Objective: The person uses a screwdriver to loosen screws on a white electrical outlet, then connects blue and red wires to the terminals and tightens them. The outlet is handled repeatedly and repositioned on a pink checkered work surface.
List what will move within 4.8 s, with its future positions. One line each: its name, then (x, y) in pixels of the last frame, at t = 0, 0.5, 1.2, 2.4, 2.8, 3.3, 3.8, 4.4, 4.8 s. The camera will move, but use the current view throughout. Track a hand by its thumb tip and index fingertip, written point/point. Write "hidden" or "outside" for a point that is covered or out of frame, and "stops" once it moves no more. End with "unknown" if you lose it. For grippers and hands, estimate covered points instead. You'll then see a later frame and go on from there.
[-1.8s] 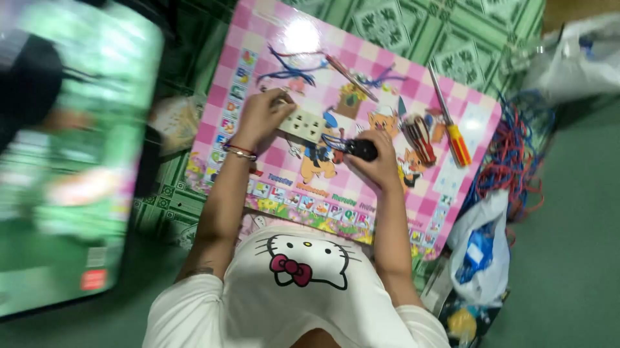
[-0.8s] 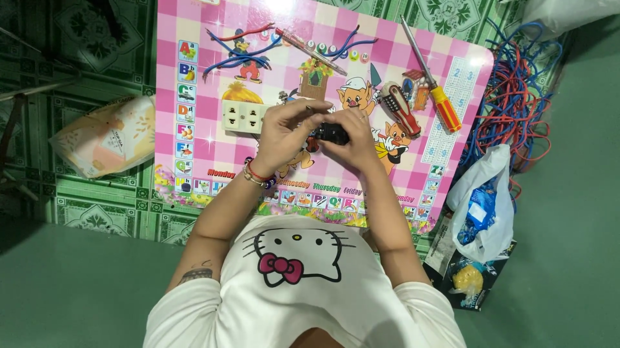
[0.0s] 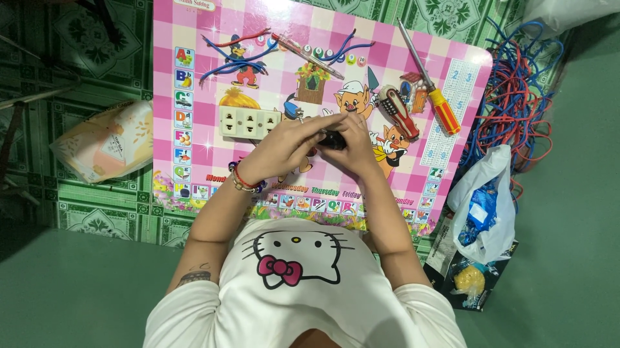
left hand: (316, 133)/(338, 118) (333, 125)/(334, 120) (327, 125)/(339, 113) (328, 138)/(333, 134) (324, 140)/(331, 136) (323, 141)/(324, 137) (332, 137)/(330, 132) (329, 138)/(338, 129) (327, 141)/(338, 132)

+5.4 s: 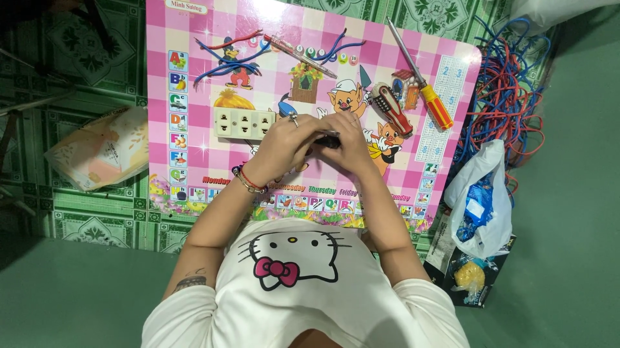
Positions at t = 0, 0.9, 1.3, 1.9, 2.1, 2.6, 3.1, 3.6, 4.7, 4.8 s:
left hand: (319, 131)/(329, 128) (318, 137)/(313, 135) (317, 137)/(318, 130) (313, 139)/(319, 139) (318, 147)/(330, 136) (313, 149)/(331, 133) (317, 145)/(336, 133) (316, 146)/(329, 135) (315, 143)/(322, 138) (313, 147)/(323, 143)

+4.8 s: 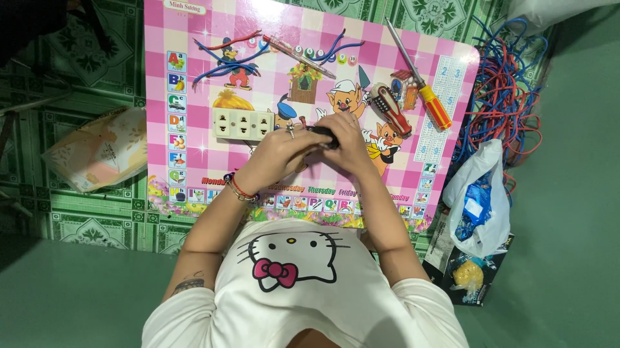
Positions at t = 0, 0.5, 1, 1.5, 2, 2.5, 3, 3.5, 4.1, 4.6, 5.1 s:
white electrical outlet with short wires: (243, 125) (243, 125) (243, 125) (243, 125) (243, 125) (250, 127) (260, 125) (266, 154) stops
black circuit breaker: (325, 137) (324, 137) (324, 138) (324, 139) (327, 141) (330, 138) (359, 124) (345, 130) stops
slim gray metal screwdriver: hidden hidden (285, 139) (291, 140) (274, 110) (257, 80) (248, 94) (123, 115) (137, 146) (126, 154) (127, 161)
pink checkered table: (305, 109) (305, 109) (305, 109) (305, 109) (305, 109) (305, 109) (305, 109) (305, 109) (304, 112) (292, 119) (293, 121)
left hand: (312, 147)/(322, 143) (313, 145)/(315, 141) (310, 131)/(305, 126) (314, 132)/(311, 131) (319, 137)/(327, 123) (266, 97)/(259, 93) (259, 114)/(247, 104) (145, 125)/(129, 122) (164, 157)/(153, 164) (151, 166)/(142, 172) (152, 175)/(138, 190)
right hand: (312, 141)/(314, 124) (306, 146)/(315, 125) (308, 144)/(315, 125) (308, 144)/(315, 125) (312, 141)/(320, 127) (314, 140)/(322, 121) (344, 125)/(350, 104) (462, 140)/(478, 133) (439, 182)/(432, 186) (436, 191)/(429, 194) (436, 198)/(429, 200)

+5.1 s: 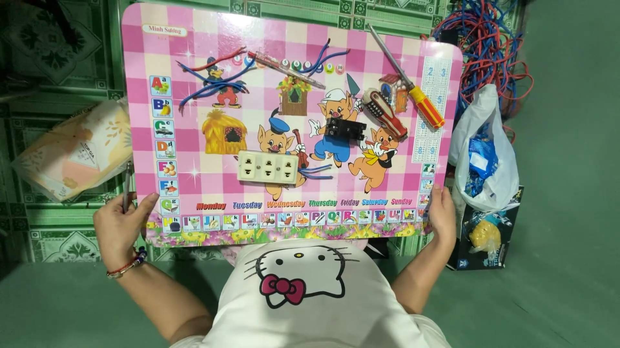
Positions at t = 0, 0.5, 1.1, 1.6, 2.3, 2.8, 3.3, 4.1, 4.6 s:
white electrical outlet with short wires: (267, 168) (267, 168) (267, 168) (288, 170) (294, 166) (300, 168) stops
slim gray metal screwdriver: (127, 189) (129, 184) (157, 182) (262, 154) (361, 165) (339, 169) (339, 176) stops
yellow and red screwdriver: (407, 80) (407, 80) (390, 96) (390, 103) stops
left hand: (153, 199)/(141, 216) (155, 197)/(145, 208) (173, 176)/(162, 169) (264, 178)/(258, 153) (296, 184)/(305, 147) (306, 182)/(310, 150) stops
right hand: (438, 187)/(431, 190) (427, 133)/(443, 107) (406, 126)/(408, 110) (303, 187)/(302, 154) (375, 160)/(358, 163) (332, 169)/(331, 165) (334, 175)/(332, 171) (335, 173)/(335, 171) (337, 177)/(336, 175)

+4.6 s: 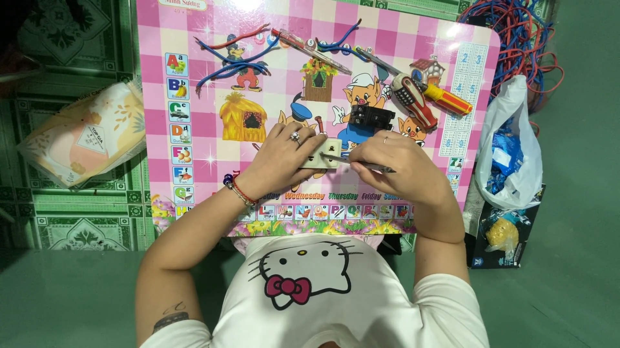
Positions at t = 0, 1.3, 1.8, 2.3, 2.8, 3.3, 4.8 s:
slim gray metal screwdriver: (358, 162) (357, 162) (353, 161) (356, 159) (359, 161) (360, 162) (381, 164)
left hand: (315, 169)/(324, 135) (318, 173)/(327, 138) (319, 172)/(328, 139) (319, 172)/(328, 139) (319, 172)/(329, 139) (320, 171)/(330, 139) (309, 123)/(306, 123)
right hand: (353, 163)/(351, 160) (348, 161)/(348, 149) (342, 163)/(348, 158) (350, 160)/(354, 152) (349, 160)/(355, 157) (350, 160)/(354, 154) (366, 161)/(367, 155)

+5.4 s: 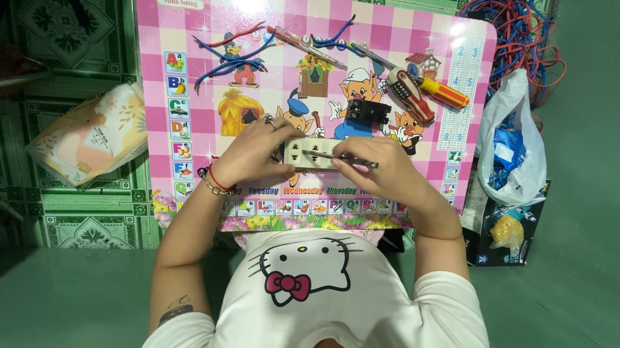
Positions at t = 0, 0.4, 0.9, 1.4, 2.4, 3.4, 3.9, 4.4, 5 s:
white electrical outlet with short wires: (315, 154) (327, 150) (327, 150) (330, 159) stops
slim gray metal screwdriver: (341, 159) (352, 158) (348, 152) (346, 163) (349, 161) (347, 160) (354, 158) stops
left hand: (291, 170)/(300, 136) (304, 168)/(313, 134) (307, 168)/(315, 133) (314, 174)/(320, 145) (315, 174)/(320, 143) stops
right hand: (336, 160)/(334, 156) (348, 159)/(347, 157) (344, 151)/(343, 150) (336, 168)/(334, 163) (338, 162)/(339, 156) (342, 158)/(347, 153) (347, 158)/(350, 152) (344, 162)/(346, 160) (347, 160)/(351, 158)

